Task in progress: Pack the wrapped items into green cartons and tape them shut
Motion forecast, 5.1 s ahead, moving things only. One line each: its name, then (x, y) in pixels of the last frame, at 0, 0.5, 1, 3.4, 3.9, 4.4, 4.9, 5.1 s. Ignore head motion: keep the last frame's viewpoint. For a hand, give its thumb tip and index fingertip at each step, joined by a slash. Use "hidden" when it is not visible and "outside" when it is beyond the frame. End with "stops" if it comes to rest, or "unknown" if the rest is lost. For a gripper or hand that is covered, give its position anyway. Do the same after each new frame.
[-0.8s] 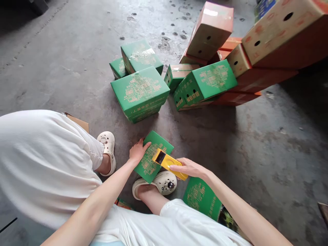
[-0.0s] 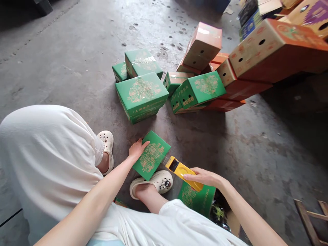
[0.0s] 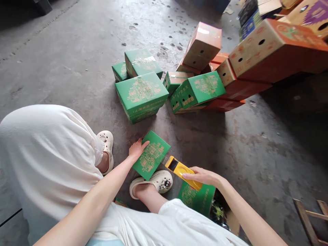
closed green carton: (151, 155) (152, 156) (152, 156) (176, 121) stops
yellow tape dispenser: (183, 173) (175, 168) (176, 167) (174, 159) stops
open green carton of wrapped items: (205, 200) (205, 200) (205, 200) (218, 192) (148, 149) (149, 155) stops
left hand: (148, 141)/(143, 139) (148, 142)/(143, 139) (151, 147)/(143, 135) (140, 141)/(140, 141) (130, 125)/(135, 131) (142, 130)/(142, 125) (143, 139)/(147, 133) (140, 140)/(145, 131)
right hand: (182, 176)/(186, 181) (173, 168)/(179, 176) (168, 160)/(174, 169) (224, 205)/(226, 214) (139, 161)/(143, 162) (158, 147)/(157, 147) (154, 137)/(150, 138) (151, 139)/(147, 140)

